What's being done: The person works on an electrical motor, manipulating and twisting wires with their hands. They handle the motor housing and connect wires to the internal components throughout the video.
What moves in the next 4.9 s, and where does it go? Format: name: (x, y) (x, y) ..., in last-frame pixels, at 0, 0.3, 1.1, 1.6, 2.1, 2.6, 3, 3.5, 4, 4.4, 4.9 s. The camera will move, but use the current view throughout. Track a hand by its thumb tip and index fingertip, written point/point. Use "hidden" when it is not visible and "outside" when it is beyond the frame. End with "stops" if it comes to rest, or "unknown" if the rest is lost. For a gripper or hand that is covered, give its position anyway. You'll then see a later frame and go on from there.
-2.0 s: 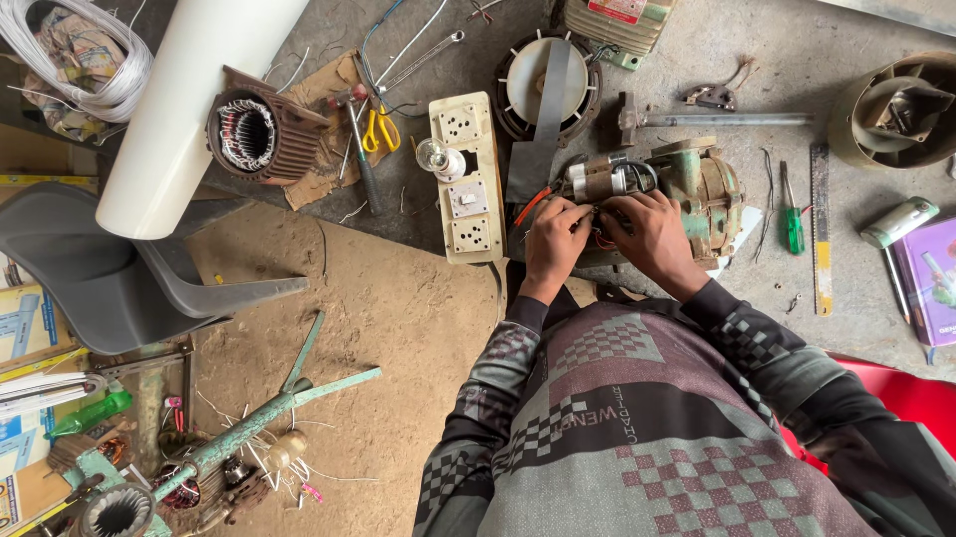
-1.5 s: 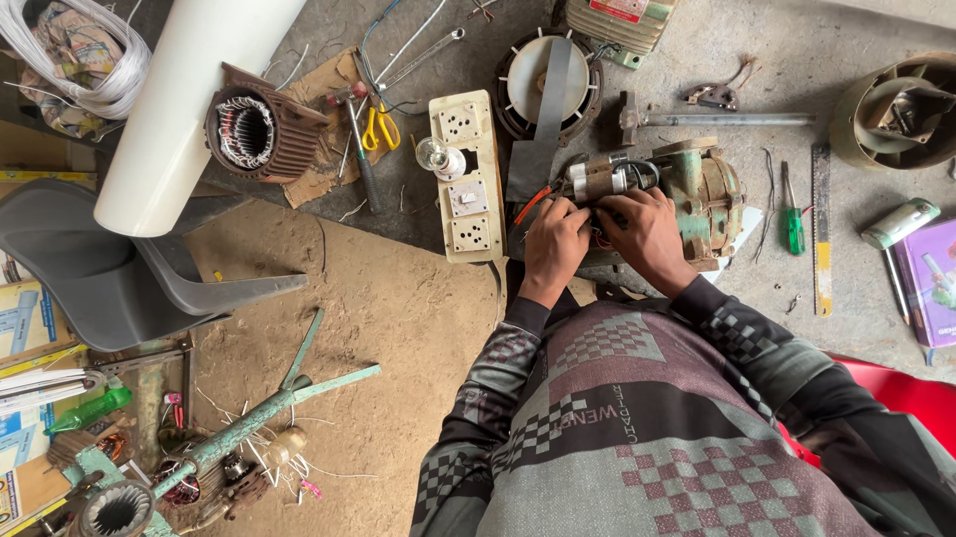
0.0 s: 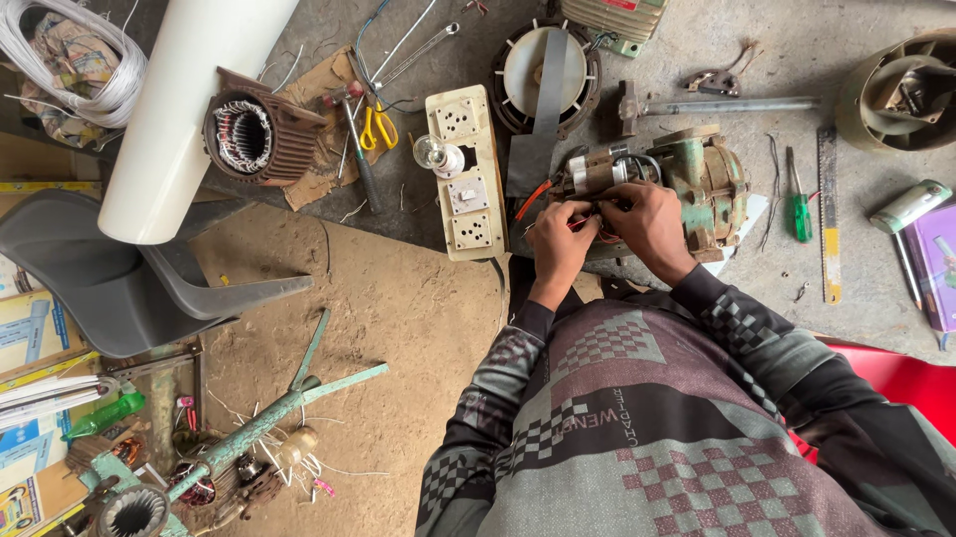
bunch of red, white and black motor wires: (593, 216) (590, 221) (584, 224) (588, 223) (584, 221) (587, 219) (580, 220) (578, 229) (576, 237) (567, 231) (580, 238)
left hand: (595, 218)/(587, 209) (592, 223)/(583, 204) (583, 221)/(577, 216) (588, 215)/(573, 210) (579, 217)/(577, 208) (583, 213)/(584, 206) (579, 220)/(572, 212) (578, 222)/(574, 212) (569, 226)/(566, 220) (567, 225)/(564, 216) (576, 233)/(578, 228)
right hand: (605, 201)/(606, 191) (597, 204)/(601, 197) (596, 223)/(597, 207) (596, 224)/(596, 208) (594, 223)/(592, 207) (596, 220)/(595, 208) (589, 211)/(589, 201) (590, 212)/(594, 207) (582, 216)/(593, 216) (579, 223)/(583, 214) (588, 242)/(590, 225)

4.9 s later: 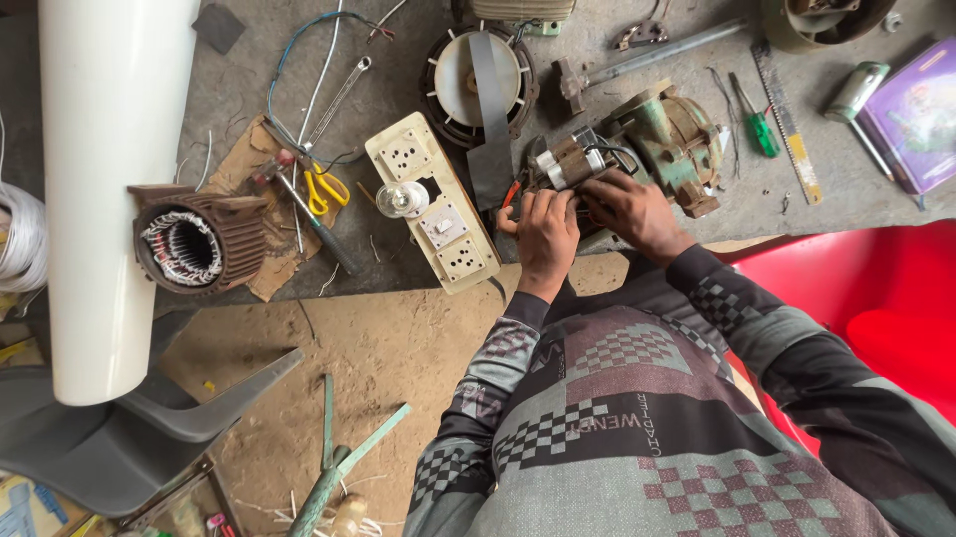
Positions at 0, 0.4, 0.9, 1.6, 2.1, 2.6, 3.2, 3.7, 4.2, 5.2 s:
silver cylindrical capacitor: (569, 163) (569, 163) (569, 163) (572, 155) (580, 158) (582, 158) (584, 157) (584, 156) (586, 158) (592, 164)
bunch of red, white and black motor wires: (578, 204) (583, 201) (589, 210) (578, 218) (581, 223) (583, 221) (584, 219) (584, 220) (587, 220) (590, 226)
left hand: (572, 201)/(571, 195) (579, 201)/(574, 196) (572, 222)/(565, 219) (557, 188)/(538, 176) (580, 188)/(556, 158) (583, 189)/(560, 156) (582, 186)/(561, 155) (580, 187)/(559, 156) (580, 191)/(561, 156) (587, 194)/(566, 161)
right hand: (589, 206)/(585, 188) (592, 201)/(591, 184) (624, 227)/(618, 200) (592, 197)/(594, 185) (593, 201)/(603, 194) (596, 201)/(601, 189) (597, 201)/(600, 189) (596, 200)/(597, 192) (600, 200)/(600, 186) (605, 203)/(605, 196)

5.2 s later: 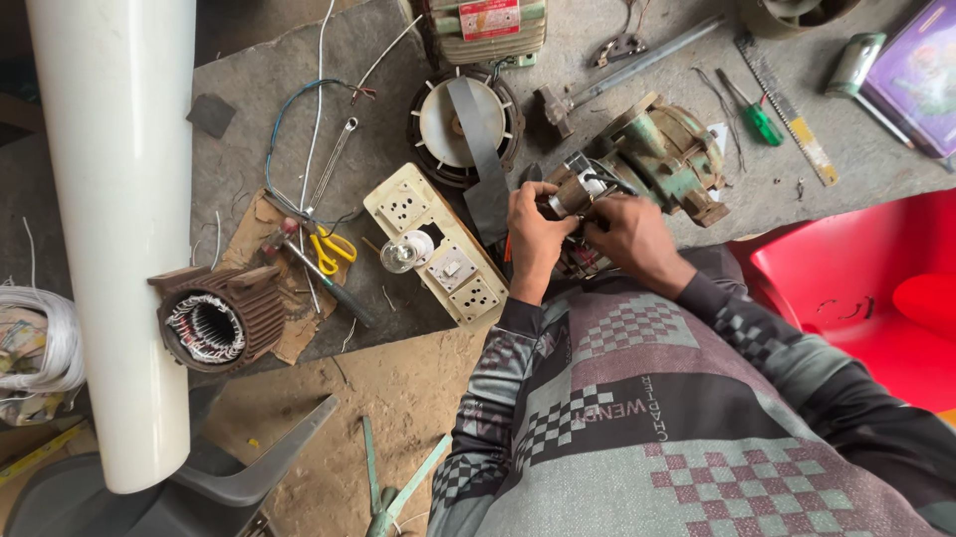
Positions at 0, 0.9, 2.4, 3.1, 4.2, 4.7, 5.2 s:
bunch of red, white and black motor wires: (581, 248) (579, 238) (577, 227) (577, 227) (584, 232) stops
left hand: (575, 217)/(551, 191) (571, 206)/(547, 182) (545, 265)/(534, 256) (563, 252)/(552, 253) (585, 255)/(572, 242) (581, 236)/(578, 223) (579, 228)/(580, 217)
right hand: (591, 226)/(591, 218) (604, 245)/(586, 224) (646, 274)/(634, 258) (601, 210)/(603, 192) (604, 240)/(599, 224) (600, 238)/(599, 223) (598, 243)/(589, 224)

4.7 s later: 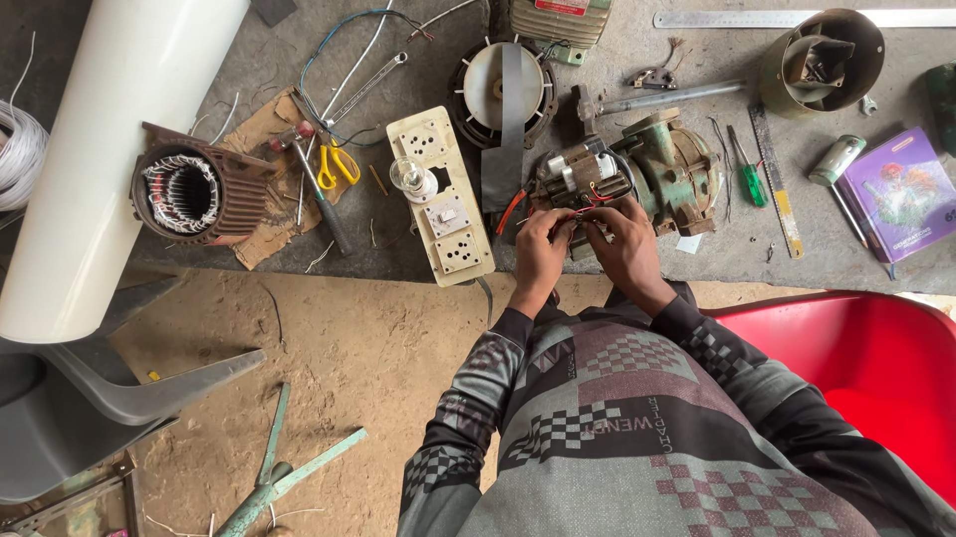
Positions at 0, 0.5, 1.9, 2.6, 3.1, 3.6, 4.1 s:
right hand: (587, 226)/(590, 214) (585, 228)/(581, 209) (577, 219)/(587, 220) (586, 220)/(583, 219) (583, 231)/(590, 214) (613, 234)/(614, 219) (608, 229)/(612, 213)

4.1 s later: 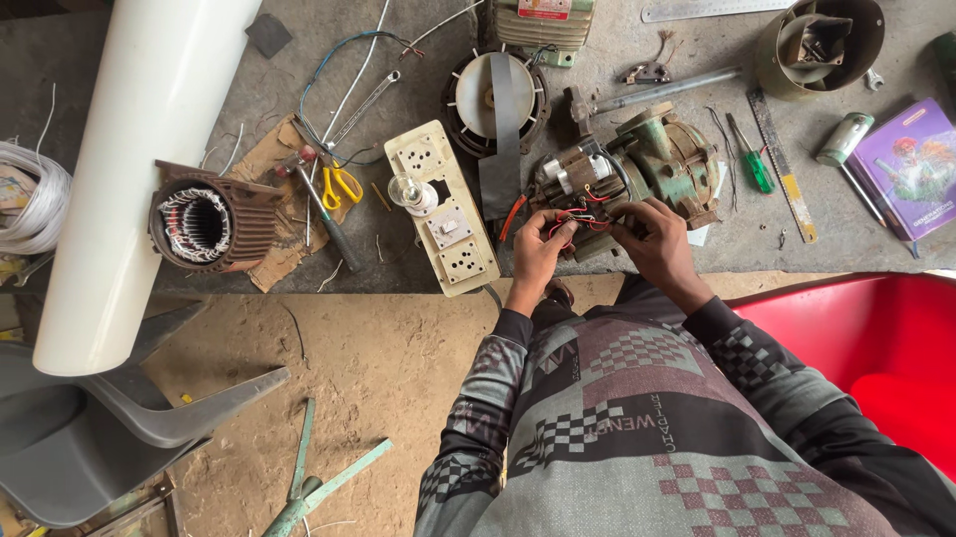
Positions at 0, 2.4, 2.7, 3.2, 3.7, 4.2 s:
left hand: (573, 225)/(570, 219) (409, 279)/(410, 267) (485, 256)/(497, 266) (512, 246)/(519, 262) (582, 240)/(563, 223) (574, 220)/(572, 218)
right hand: (611, 228)/(614, 212) (624, 240)/(650, 198) (632, 245)/(650, 221) (639, 245)/(654, 215) (635, 246)/(651, 217) (600, 242)/(601, 227)

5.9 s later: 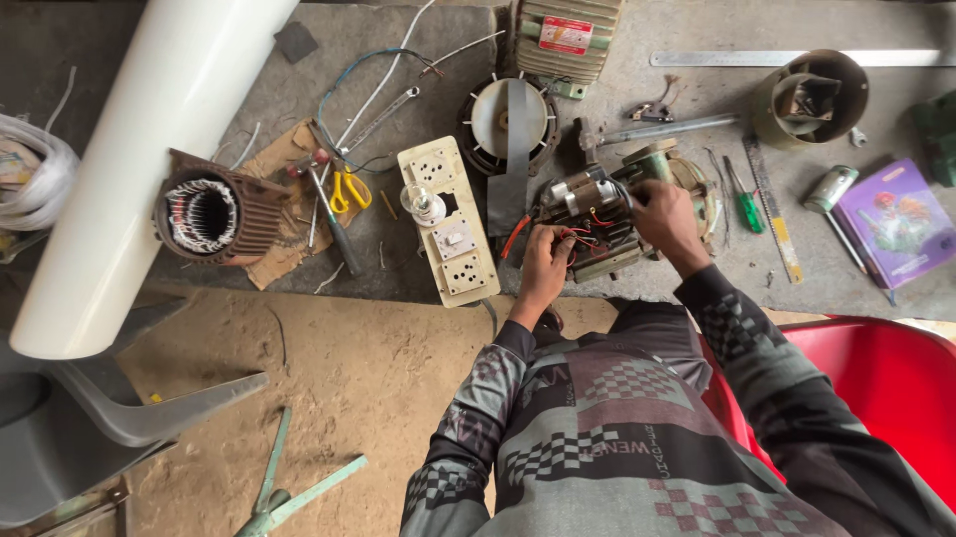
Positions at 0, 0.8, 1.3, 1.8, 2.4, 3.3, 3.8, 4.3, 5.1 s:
right hand: (623, 194)/(628, 190) (637, 219)/(653, 220) (590, 235)/(599, 225) (580, 244)/(597, 225) (575, 243)/(585, 233) (578, 236)/(593, 227) (574, 237)/(583, 225) (575, 245)/(576, 236) (567, 242)/(576, 238)

